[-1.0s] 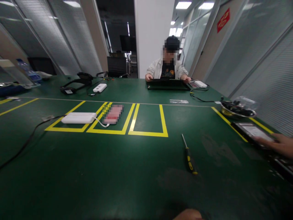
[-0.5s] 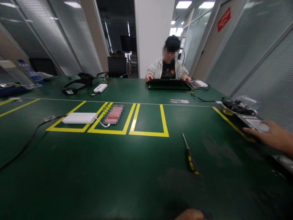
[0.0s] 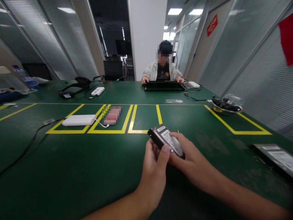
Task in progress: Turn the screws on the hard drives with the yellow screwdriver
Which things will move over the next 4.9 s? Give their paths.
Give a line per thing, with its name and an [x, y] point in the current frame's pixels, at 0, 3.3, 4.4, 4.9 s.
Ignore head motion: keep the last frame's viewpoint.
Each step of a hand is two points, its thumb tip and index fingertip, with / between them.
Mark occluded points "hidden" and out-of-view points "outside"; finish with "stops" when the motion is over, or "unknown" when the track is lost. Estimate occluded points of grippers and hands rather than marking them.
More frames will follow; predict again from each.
silver hard drive with white label: [167, 142] [146, 178] stops
left hand: [165, 144]/[159, 134] [149, 170]/[149, 150] stops

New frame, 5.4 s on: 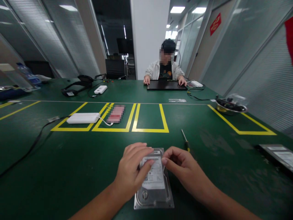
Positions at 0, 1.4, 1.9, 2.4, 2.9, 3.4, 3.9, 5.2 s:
yellow and black screwdriver: [187, 146] [187, 146] [187, 146] [187, 146] [187, 146] [187, 146] [185, 139] [182, 119]
left hand: [152, 161]/[154, 152] [143, 157]/[143, 159] [140, 151]/[140, 154] [141, 150]/[142, 152] stops
right hand: [160, 159]/[163, 163] [153, 215]/[144, 176] [154, 216]/[147, 179] [155, 217]/[147, 180] [157, 197]/[148, 180] [157, 193]/[148, 180] [187, 151]/[187, 145] [183, 113]/[189, 99]

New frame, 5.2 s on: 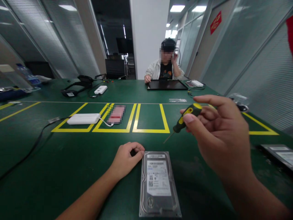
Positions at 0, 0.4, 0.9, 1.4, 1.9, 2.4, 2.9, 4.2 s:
yellow and black screwdriver: [184, 120] [168, 119] [151, 130] [148, 132] [148, 131] [147, 133] [144, 136] [145, 135]
right hand: [185, 114]/[192, 100] [173, 112]/[177, 98] [151, 128]/[152, 120] [149, 130]/[149, 123] [148, 130]/[149, 123] [145, 132]/[147, 126] [143, 137]/[145, 132] [144, 134]/[147, 129]

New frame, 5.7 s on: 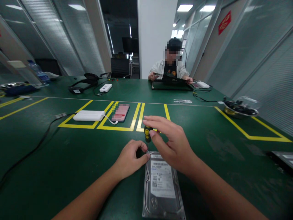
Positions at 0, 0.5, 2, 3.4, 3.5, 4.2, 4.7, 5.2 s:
right hand: [154, 132]/[143, 125] [151, 132]/[142, 126] [150, 133]/[147, 129] [154, 131]/[148, 128] [151, 132]/[149, 129] [149, 135]/[145, 131] [146, 137]/[148, 131] [150, 133]/[146, 128]

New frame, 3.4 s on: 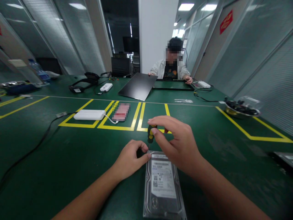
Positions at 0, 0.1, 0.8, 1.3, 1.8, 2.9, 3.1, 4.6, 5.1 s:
right hand: [155, 131]/[149, 127] [153, 132]/[150, 129] [150, 134]/[146, 130] [147, 136]/[149, 130] [152, 133]/[147, 128] [153, 134]/[145, 125] [149, 136]/[147, 128] [151, 133]/[145, 129] [148, 135]/[148, 130]

